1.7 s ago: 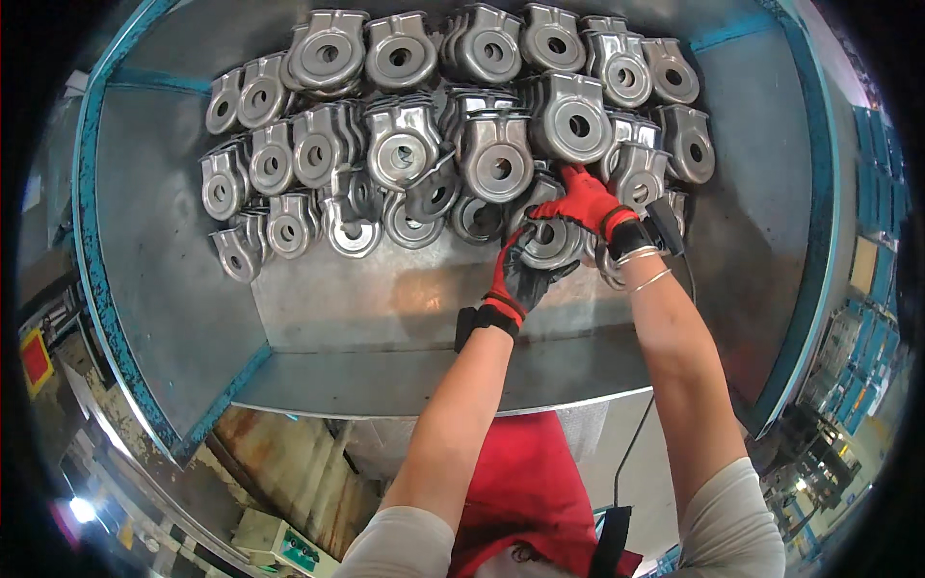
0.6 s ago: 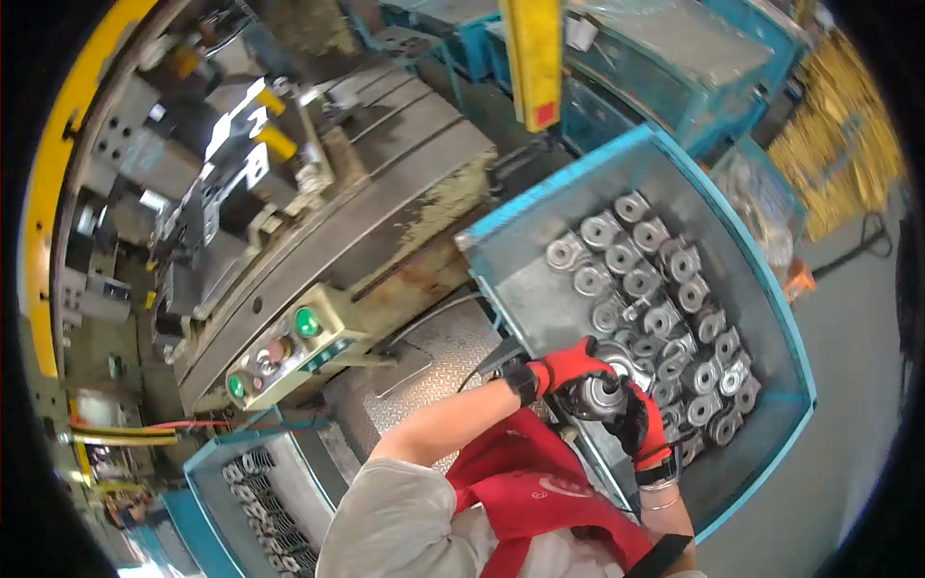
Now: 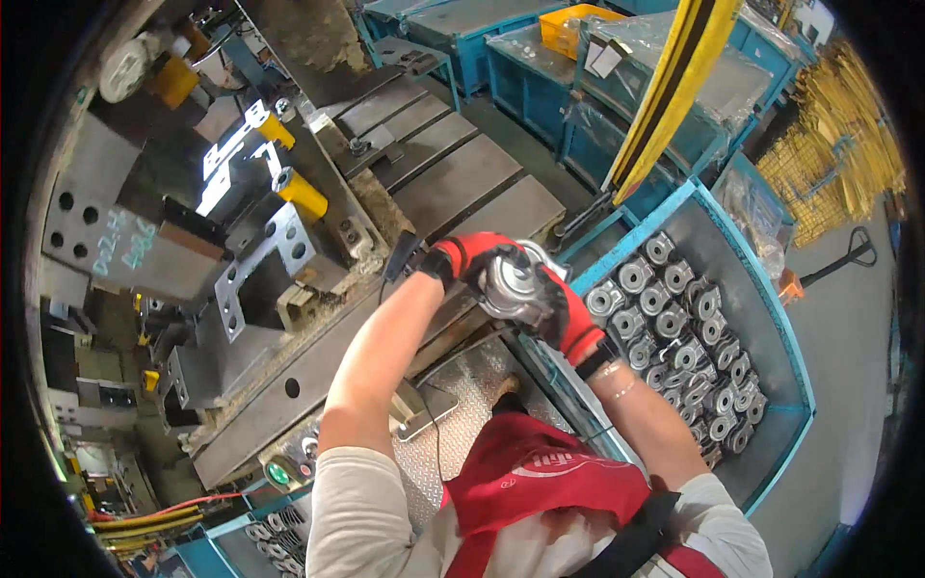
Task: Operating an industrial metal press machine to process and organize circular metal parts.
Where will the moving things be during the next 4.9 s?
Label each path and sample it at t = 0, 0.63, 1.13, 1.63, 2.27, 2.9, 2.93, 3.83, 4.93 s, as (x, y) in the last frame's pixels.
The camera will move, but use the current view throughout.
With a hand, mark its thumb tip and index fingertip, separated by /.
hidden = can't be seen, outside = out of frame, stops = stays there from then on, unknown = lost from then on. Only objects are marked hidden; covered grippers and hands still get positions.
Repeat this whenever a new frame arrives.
stack of round metal brackets: (516, 285) (465, 234) (470, 225) stops
stack of round metal brackets: (603, 301) (603, 301) (603, 301) (603, 301) (603, 301) (595, 307) (595, 307) (625, 351) (446, 283)
left hand: (514, 260)/(526, 261) (460, 215)/(444, 192) (574, 249)/(575, 225) (610, 369)/(606, 372) (580, 310)/(569, 320) (585, 304)/(587, 308) (586, 305)/(588, 308) (615, 349)/(611, 344) (444, 284)/(412, 272)
right hand: (543, 272)/(522, 267) (490, 246)/(481, 247) (557, 366)/(552, 343) (611, 461)/(618, 446) (620, 330)/(626, 333) (600, 297)/(618, 304) (600, 298)/(617, 305) (647, 357)/(647, 344) (459, 295)/(437, 292)

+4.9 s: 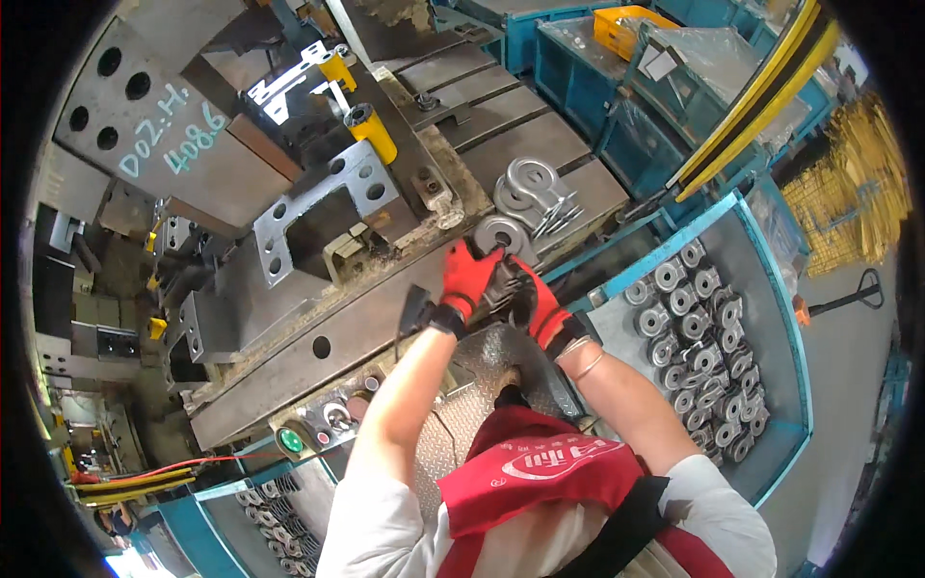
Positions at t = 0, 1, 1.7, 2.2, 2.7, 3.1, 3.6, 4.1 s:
stack of round metal brackets: (652, 319) (652, 319) (652, 319) (644, 318) (645, 318) (634, 328) (620, 343) (621, 340)
left hand: (498, 250)/(462, 235) (510, 306)/(488, 272) (628, 343)/(624, 348) (616, 354)/(615, 359) (615, 334)/(612, 342) (610, 338)/(608, 343) (605, 339)/(599, 342) (611, 333)/(613, 338)
right hand: (513, 263)/(491, 257) (559, 347)/(548, 332) (654, 408)/(641, 406) (642, 317)/(659, 309) (644, 319)/(664, 316) (636, 327)/(652, 325) (648, 353)/(659, 337) (625, 378)/(639, 365)

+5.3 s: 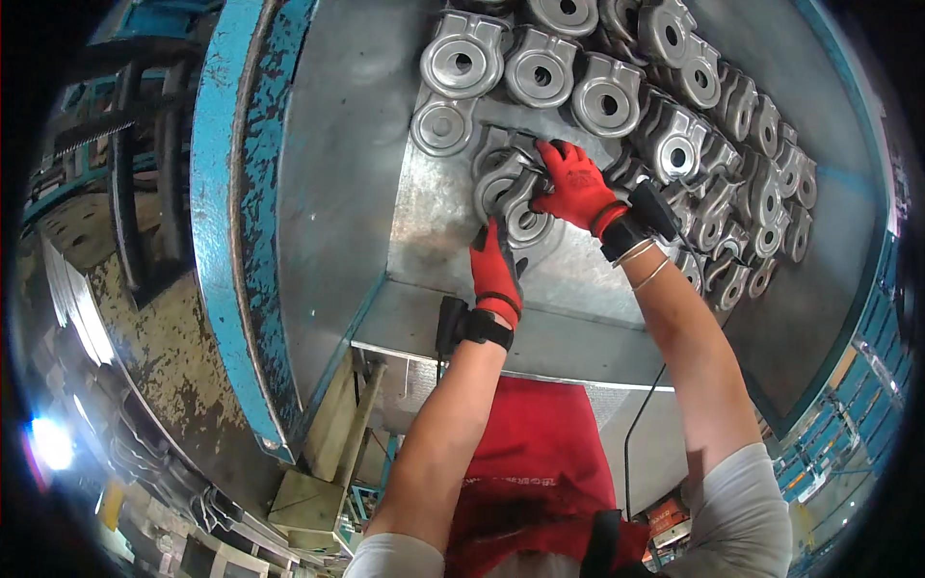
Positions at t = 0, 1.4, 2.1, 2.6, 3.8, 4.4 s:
stack of round metal brackets: (510, 195) (500, 191) (593, 292) outside (226, 530) (226, 534)
left hand: (492, 221)/(498, 217) (453, 188)/(490, 174) (556, 287)/(534, 262) outside/(353, 516) (222, 494)/(217, 471) (287, 490)/(273, 478)
right hand: (536, 201)/(537, 147) (511, 187)/(531, 156) (624, 307)/(625, 258) (496, 515)/(457, 520) (249, 512)/(254, 509) (438, 382)/(432, 357)

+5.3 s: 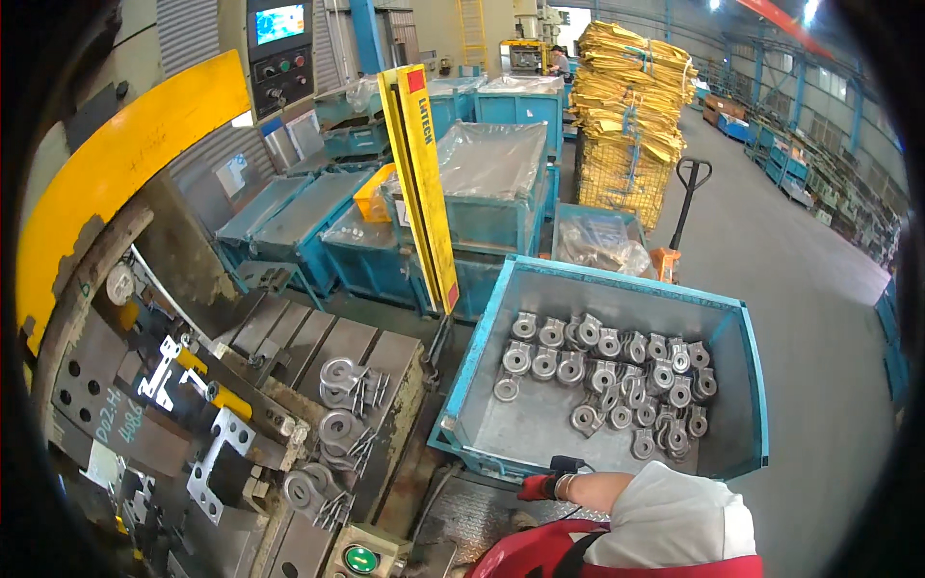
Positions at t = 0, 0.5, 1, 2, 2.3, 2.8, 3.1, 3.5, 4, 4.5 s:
single round metal bracket: (302, 490) (302, 490) (302, 490) (292, 534) (176, 511) (160, 485) (153, 472) (145, 457) (139, 465) (139, 465)
left hand: (403, 565)/(402, 556) outside outside outside outside outside outside outside outside outside
right hand: (517, 497)/(526, 494) (476, 530)/(485, 520) (363, 500)/(366, 475) (328, 556)/(300, 498) (198, 532)/(180, 479) (154, 463)/(156, 432) (160, 461)/(160, 442) (150, 476)/(154, 449) (292, 568)/(260, 542) (337, 542)/(336, 528)

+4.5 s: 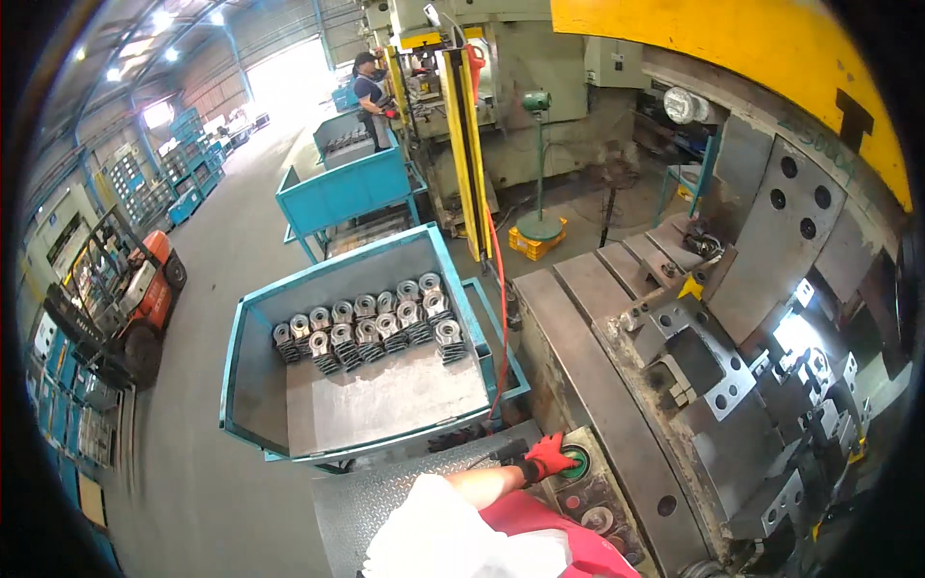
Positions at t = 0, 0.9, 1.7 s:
left hand: (579, 464)/(561, 432) (577, 461)/(560, 436) (788, 429)/(784, 402)
right hand: (649, 529)/(658, 528) (636, 559)/(643, 559) outside

